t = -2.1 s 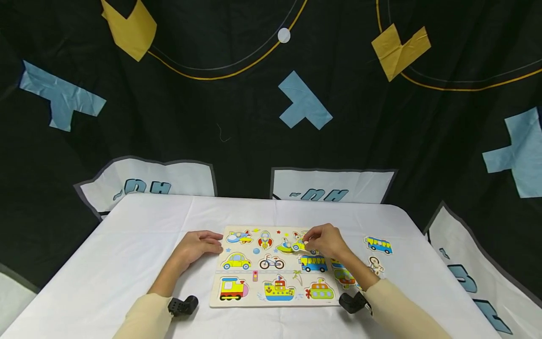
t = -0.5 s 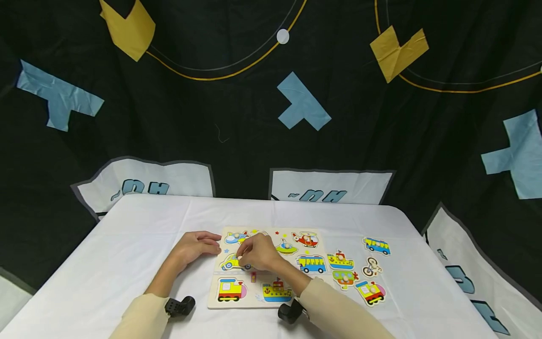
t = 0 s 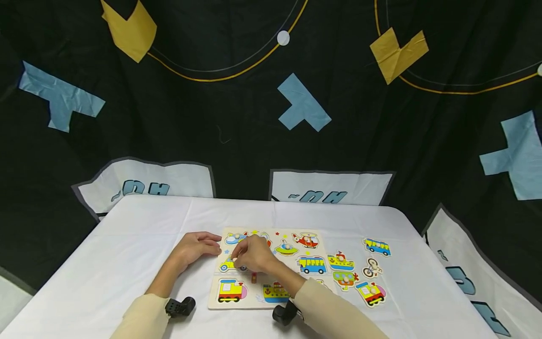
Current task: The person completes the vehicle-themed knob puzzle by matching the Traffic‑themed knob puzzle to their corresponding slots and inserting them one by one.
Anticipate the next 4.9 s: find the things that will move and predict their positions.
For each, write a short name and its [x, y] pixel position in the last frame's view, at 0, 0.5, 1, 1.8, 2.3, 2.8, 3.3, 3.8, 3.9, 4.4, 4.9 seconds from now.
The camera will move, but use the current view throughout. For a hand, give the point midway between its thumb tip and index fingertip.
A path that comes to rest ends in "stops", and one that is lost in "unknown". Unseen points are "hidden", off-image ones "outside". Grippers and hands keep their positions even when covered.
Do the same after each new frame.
right hand: [228, 261] [229, 261] [242, 250] [283, 234] [307, 231] [336, 237] [359, 249] [363, 259] [363, 260] stops

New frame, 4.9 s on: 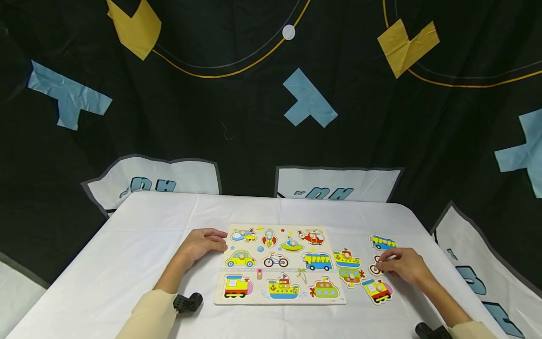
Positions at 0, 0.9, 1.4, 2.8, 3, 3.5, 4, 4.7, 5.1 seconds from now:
bicycle puzzle piece: [379, 266] [347, 249] [322, 248] [276, 260] stops
right hand: [371, 261] [337, 244] [312, 244] [270, 258] [267, 258] [266, 260] [268, 255] [311, 240] [340, 234]

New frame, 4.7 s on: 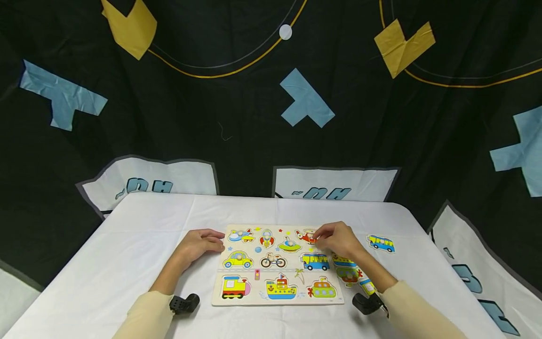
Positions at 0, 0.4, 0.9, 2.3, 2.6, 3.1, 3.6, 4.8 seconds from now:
blue and yellow bus puzzle piece: [381, 243] [381, 243] [381, 243] [379, 243] [379, 243] [377, 242] [364, 240] [324, 255]
right hand: [308, 240] [337, 234] [360, 232] [373, 240] [374, 240] [374, 238] [360, 236] [318, 252]

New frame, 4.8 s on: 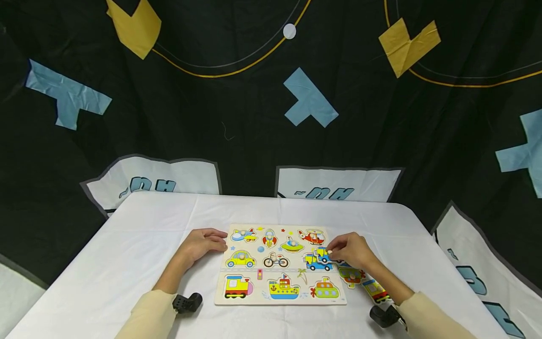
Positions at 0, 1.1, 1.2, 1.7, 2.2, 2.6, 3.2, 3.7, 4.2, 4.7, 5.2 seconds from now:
blue and yellow bus puzzle piece: [327, 255] [317, 261] stops
right hand: [321, 252] [310, 258] [310, 258] [310, 259] [310, 259] [310, 260] [309, 259] [327, 248] [344, 254] [363, 273] [371, 287]

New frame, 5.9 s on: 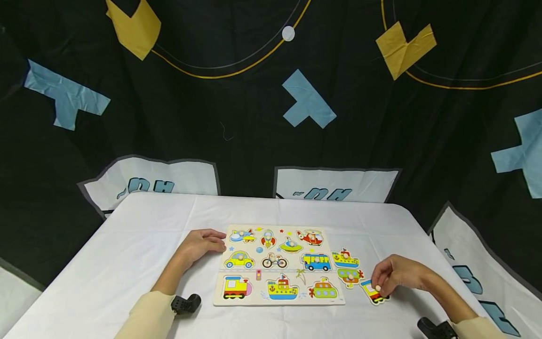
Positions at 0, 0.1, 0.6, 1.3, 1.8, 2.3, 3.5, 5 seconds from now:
red and yellow train puzzle piece: [376, 291] [376, 290] [374, 283] [330, 260] [302, 265] [278, 271] [236, 287] [236, 287]
right hand: [369, 288] [370, 286] [368, 280] [321, 258] [294, 264] [272, 269] [230, 286] [256, 266]

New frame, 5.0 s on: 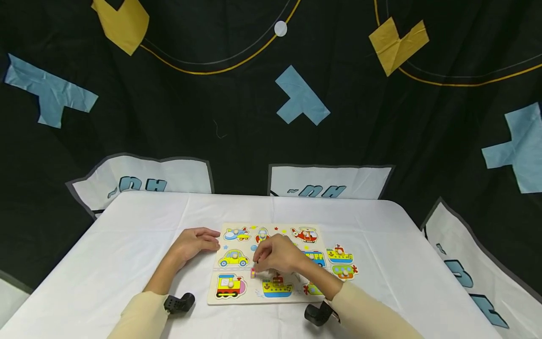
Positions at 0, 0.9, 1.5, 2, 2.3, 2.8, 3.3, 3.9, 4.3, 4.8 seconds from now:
yellow and blue ship puzzle piece: [340, 255] [340, 255] [340, 255] [339, 256] [339, 256] [339, 256] [335, 254] [318, 258] [304, 266] [287, 279]
right hand: [250, 265] [298, 244] [322, 246] [331, 252] [331, 252] [332, 251] [328, 249] [311, 254] [297, 261] [282, 273]

